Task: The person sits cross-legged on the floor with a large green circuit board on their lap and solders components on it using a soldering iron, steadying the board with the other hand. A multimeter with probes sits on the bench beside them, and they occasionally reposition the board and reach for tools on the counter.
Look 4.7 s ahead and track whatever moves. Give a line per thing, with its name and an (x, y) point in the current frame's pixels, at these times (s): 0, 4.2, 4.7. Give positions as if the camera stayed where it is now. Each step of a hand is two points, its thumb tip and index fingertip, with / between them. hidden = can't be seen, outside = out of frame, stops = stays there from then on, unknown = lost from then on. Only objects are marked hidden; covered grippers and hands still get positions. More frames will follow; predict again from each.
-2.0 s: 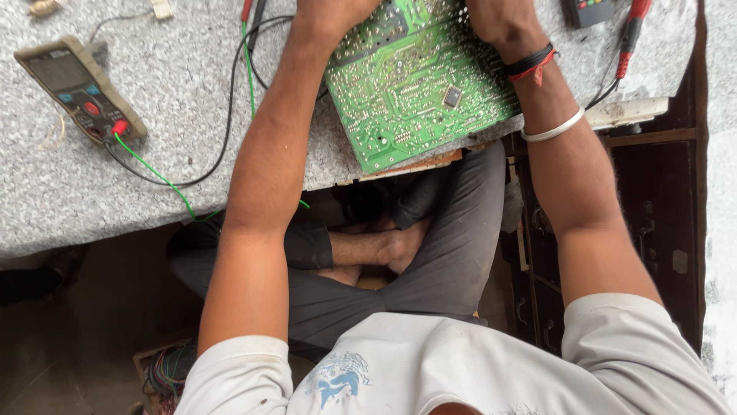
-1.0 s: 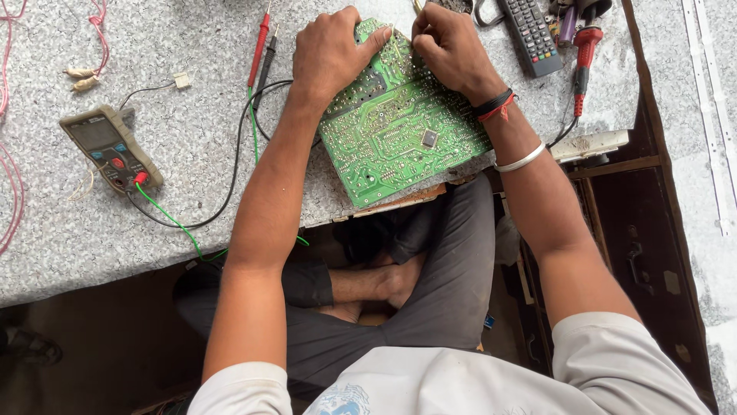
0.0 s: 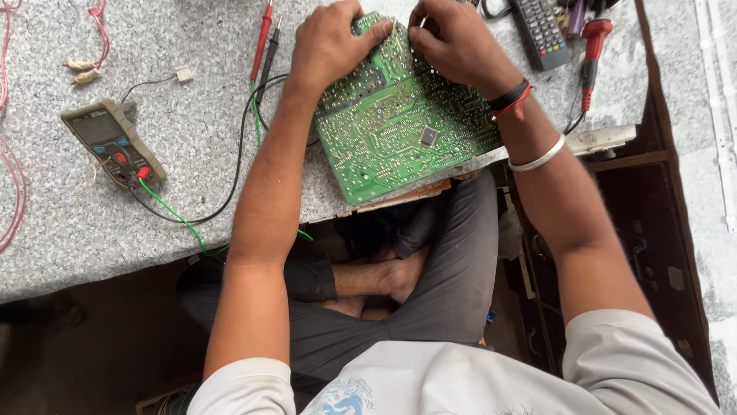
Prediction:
large green circuit board: (395, 112) (383, 132) (384, 133)
right hand: (413, 32)/(418, 27) (469, 95)/(455, 97) (469, 98)/(456, 97)

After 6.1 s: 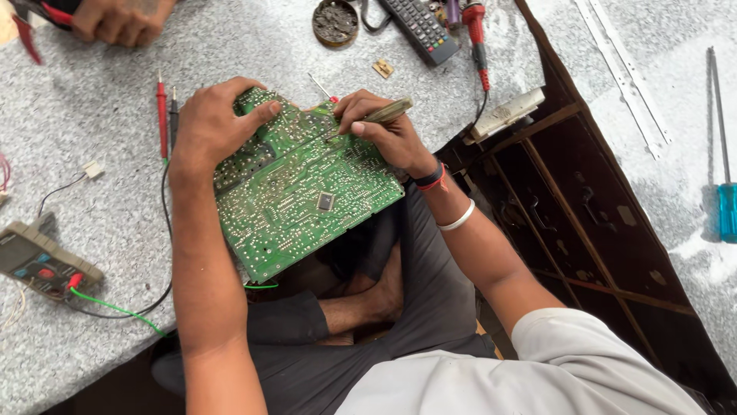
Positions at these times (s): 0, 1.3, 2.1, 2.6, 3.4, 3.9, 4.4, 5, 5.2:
small translucent tester screwdriver: (375, 116) (370, 116) (384, 104) stops
right hand: (354, 128)/(343, 132) (346, 130)/(339, 136) (359, 119)/(355, 125) (369, 113)/(362, 121) stops

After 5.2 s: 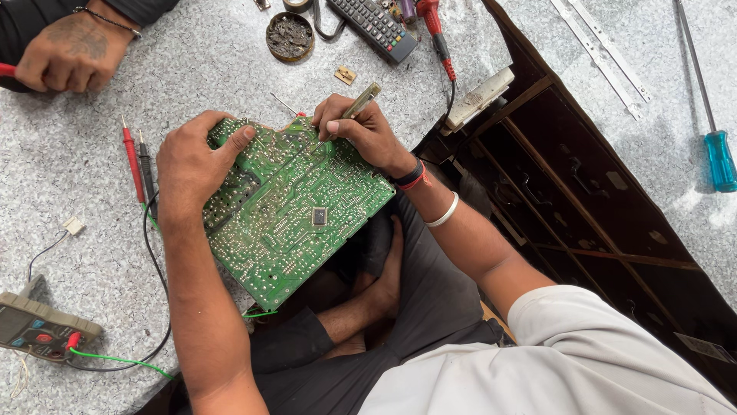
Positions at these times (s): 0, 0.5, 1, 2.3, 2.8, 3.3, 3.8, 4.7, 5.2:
large green circuit board: (288, 204) (288, 204) (288, 203) (293, 194) (294, 195) (295, 195) (297, 192) (285, 204) (266, 203)
small translucent tester screwdriver: (354, 112) (353, 110) (352, 111) (355, 108) (357, 102) (359, 102) (361, 101) (354, 105) (336, 109)
left hand: (256, 132)/(230, 122) (257, 133)/(230, 122) (256, 133)/(229, 123) (260, 127)/(233, 121) (261, 129)/(234, 122) (261, 130)/(234, 122) (263, 128)/(233, 119) (247, 136)/(223, 125) (228, 141)/(207, 130)
right hand: (331, 126)/(328, 140) (330, 127)/(327, 140) (330, 128)/(327, 141) (338, 120)/(333, 131) (338, 117)/(334, 129) (339, 119)/(335, 131) (342, 117)/(337, 128) (331, 126)/(327, 132) (314, 128)/(313, 142)

